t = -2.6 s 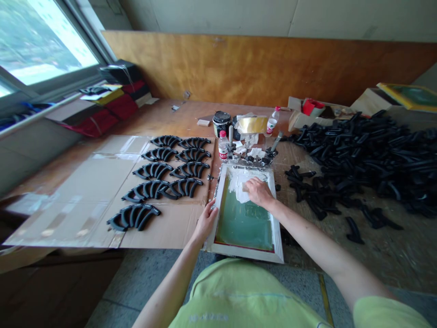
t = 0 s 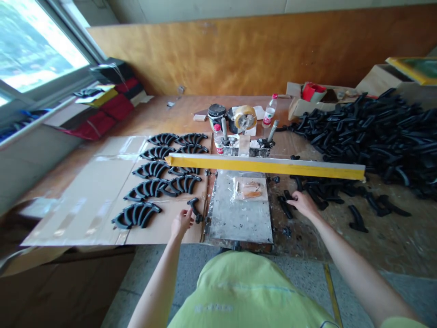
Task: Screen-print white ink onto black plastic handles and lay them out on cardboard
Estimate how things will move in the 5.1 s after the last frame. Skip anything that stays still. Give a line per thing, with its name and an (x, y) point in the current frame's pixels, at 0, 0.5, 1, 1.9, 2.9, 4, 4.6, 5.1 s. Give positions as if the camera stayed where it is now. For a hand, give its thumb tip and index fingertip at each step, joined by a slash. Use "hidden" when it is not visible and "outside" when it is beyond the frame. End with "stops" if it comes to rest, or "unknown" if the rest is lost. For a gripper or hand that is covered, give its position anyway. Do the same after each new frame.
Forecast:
screen printing frame with green mesh: (258, 164) (258, 164) (249, 195) (244, 207) (259, 166) (262, 165) (246, 203) (242, 205)
small ink-covered squeegee: (244, 146) (244, 146) (244, 146) (239, 186) (243, 148) (243, 148) (243, 148) (240, 183)
curved black plastic handle: (290, 197) (249, 188) hidden hidden (232, 194) (184, 211) stops
curved black plastic handle: (285, 208) (285, 208) (285, 208) (285, 208) (285, 208) (246, 187) hidden hidden
right hand: (288, 200)/(291, 198) (253, 191)/(250, 189) unknown

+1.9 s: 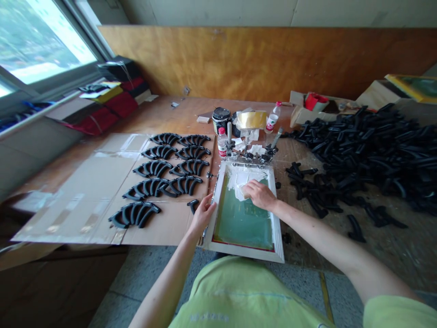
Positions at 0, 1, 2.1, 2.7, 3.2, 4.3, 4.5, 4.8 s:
screen printing frame with green mesh: (245, 211) (262, 171) (268, 171) (249, 208) (245, 210) (268, 174) stops
small ink-covered squeegee: (245, 190) (253, 154) (253, 154) (253, 154) (246, 188) (251, 152) stops
curved black plastic handle: hidden (236, 198) (188, 213) stops
curved black plastic handle: (286, 213) (286, 213) (248, 192) hidden hidden (250, 192) (244, 190) (189, 206)
left hand: (217, 203)/(214, 196) (234, 201)/(238, 206) (198, 163)/(201, 169) (210, 190)/(215, 191) (217, 205)/(215, 198) (205, 161)/(214, 161) (234, 195)/(238, 199) (198, 209)/(203, 218)
right hand: (252, 192)/(246, 193) (244, 204)/(242, 202) (252, 195)/(247, 191) (279, 174)/(278, 168) (252, 188)/(248, 189) (265, 183)/(265, 179) (247, 202)/(246, 199) (273, 191)/(270, 191)

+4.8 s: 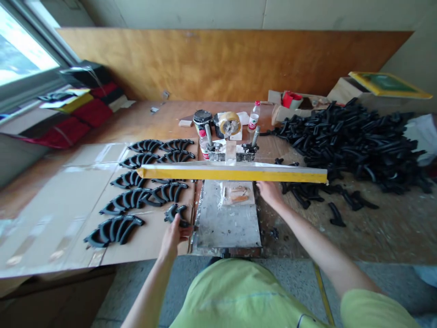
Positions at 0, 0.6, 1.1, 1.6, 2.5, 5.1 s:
screen printing frame with green mesh: (232, 172) (232, 172) (235, 169) (233, 206) (229, 213) (235, 199)
small ink-covered squeegee: (231, 152) (231, 152) (231, 152) (231, 152) (226, 191) (225, 156)
curved black plastic handle: (172, 214) (164, 225) (162, 225) stops
curved black plastic handle: hidden (264, 182) (234, 191) (213, 201) (158, 228) (158, 228)
left hand: (182, 216)/(188, 225) (171, 216)/(169, 232) (176, 159)/(187, 165) (184, 191)/(193, 192) (201, 209)/(199, 201) (179, 184)/(193, 184)
right hand: (257, 189)/(255, 188) (264, 181)/(265, 182) (241, 196)/(233, 195) (263, 174)/(257, 173) (236, 192)/(230, 194) (261, 176)/(256, 171)

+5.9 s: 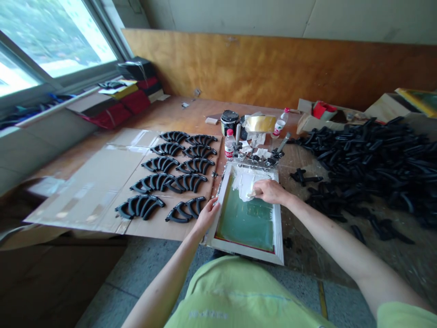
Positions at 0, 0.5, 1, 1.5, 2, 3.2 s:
screen printing frame with green mesh: (247, 212) (250, 214) (273, 175) (272, 167) stops
small ink-covered squeegee: (255, 189) (251, 168) (255, 152) stops
curved black plastic handle: (199, 204) (199, 204) (199, 204) (199, 204) (199, 204) (186, 201)
curved black plastic handle: hidden hidden (254, 193) (177, 216) (167, 220) (151, 214)
curved black plastic handle: hidden hidden hidden hidden (310, 195) (245, 193)
left hand: (219, 203)/(219, 199) (219, 201)/(218, 193) (219, 167)/(223, 165) (183, 218)/(191, 222) (174, 218)/(177, 227) (165, 216)/(167, 224)
right hand: (256, 193)/(253, 195) (251, 173)/(248, 161) (260, 197)/(258, 192) (296, 201)/(296, 202) (300, 198)/(305, 197) (185, 212)/(190, 209)

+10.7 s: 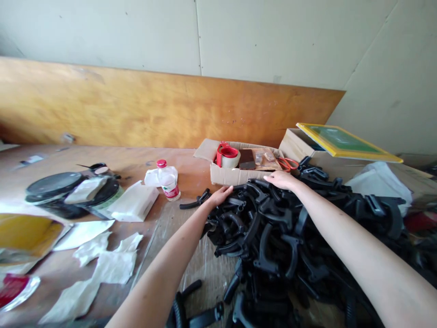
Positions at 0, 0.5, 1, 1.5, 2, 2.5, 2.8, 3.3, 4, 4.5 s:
bunch of black plastic handles: (251, 223) (251, 228) (250, 252) outside outside outside stops
left hand: (233, 185)/(232, 189) (239, 200)/(239, 199) (238, 215)/(239, 208) outside/(236, 307) unknown
right hand: (263, 177)/(267, 182) (252, 185)/(259, 193) (248, 200)/(253, 204) (255, 309)/(255, 277) unknown

